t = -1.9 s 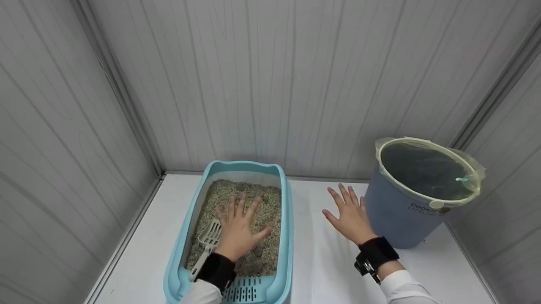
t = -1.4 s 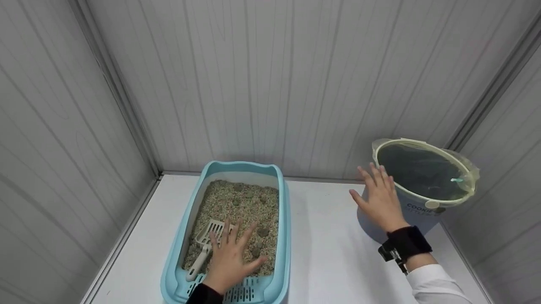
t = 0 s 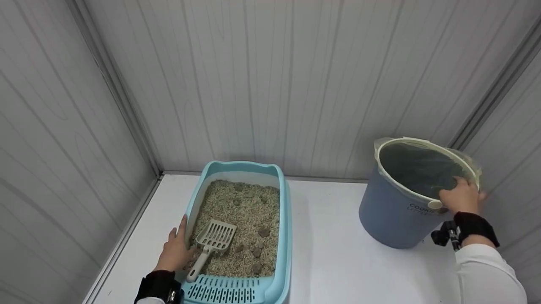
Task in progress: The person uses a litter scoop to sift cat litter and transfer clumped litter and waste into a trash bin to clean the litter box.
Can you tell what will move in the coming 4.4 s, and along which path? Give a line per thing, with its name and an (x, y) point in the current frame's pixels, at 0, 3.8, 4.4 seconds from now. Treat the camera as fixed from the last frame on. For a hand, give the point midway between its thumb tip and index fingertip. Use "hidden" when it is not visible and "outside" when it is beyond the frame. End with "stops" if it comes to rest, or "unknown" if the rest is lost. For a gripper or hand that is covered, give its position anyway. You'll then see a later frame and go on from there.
blue trash bin with plastic liner: (413, 193) hidden (376, 219)
left hand: (187, 230) (177, 240) (177, 240)

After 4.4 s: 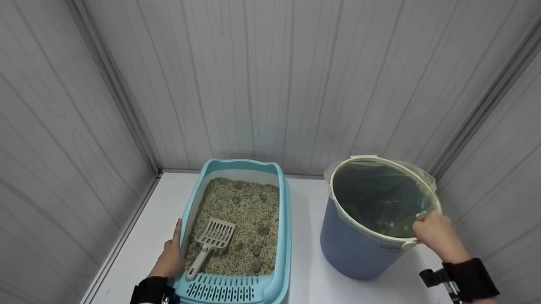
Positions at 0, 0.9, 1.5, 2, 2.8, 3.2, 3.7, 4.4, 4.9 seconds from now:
blue trash bin with plastic liner: (376, 217) (365, 226) stops
beige slotted litter scoop: (212, 239) (212, 239) (212, 239) (212, 239) (212, 239) (213, 239) (213, 239) (212, 233) (205, 252)
left hand: (176, 238) (176, 238) (176, 237) (176, 237) (185, 243) (200, 262) (202, 261) (199, 253) (188, 265)
right hand: (421, 225) (411, 235) (408, 239) (407, 239) (398, 233) (415, 212) (409, 204) (417, 207) (416, 206)

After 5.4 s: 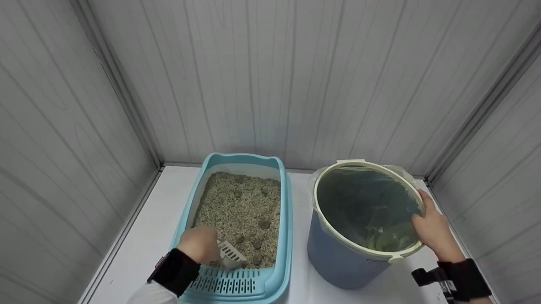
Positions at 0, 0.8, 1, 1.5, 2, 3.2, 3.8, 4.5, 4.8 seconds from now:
beige slotted litter scoop: (227, 253) (235, 258) (236, 257) (237, 250) (244, 247) (251, 239) stops
left hand: (208, 251) (219, 242) (223, 242) (220, 246) (227, 245) (236, 243) stops
right hand: (417, 201) (417, 200) (417, 201) (417, 201) (418, 201) (417, 194) (408, 182) (399, 179) (399, 178)

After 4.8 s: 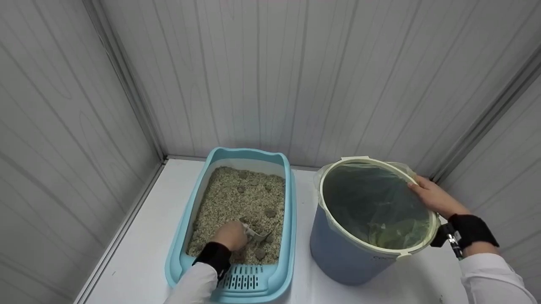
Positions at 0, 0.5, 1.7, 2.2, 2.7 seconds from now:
beige slotted litter scoop: (254, 233) (254, 232) (256, 225) (254, 218) (255, 199)
left hand: (239, 237) (240, 236) (243, 229) (242, 224) (241, 213)

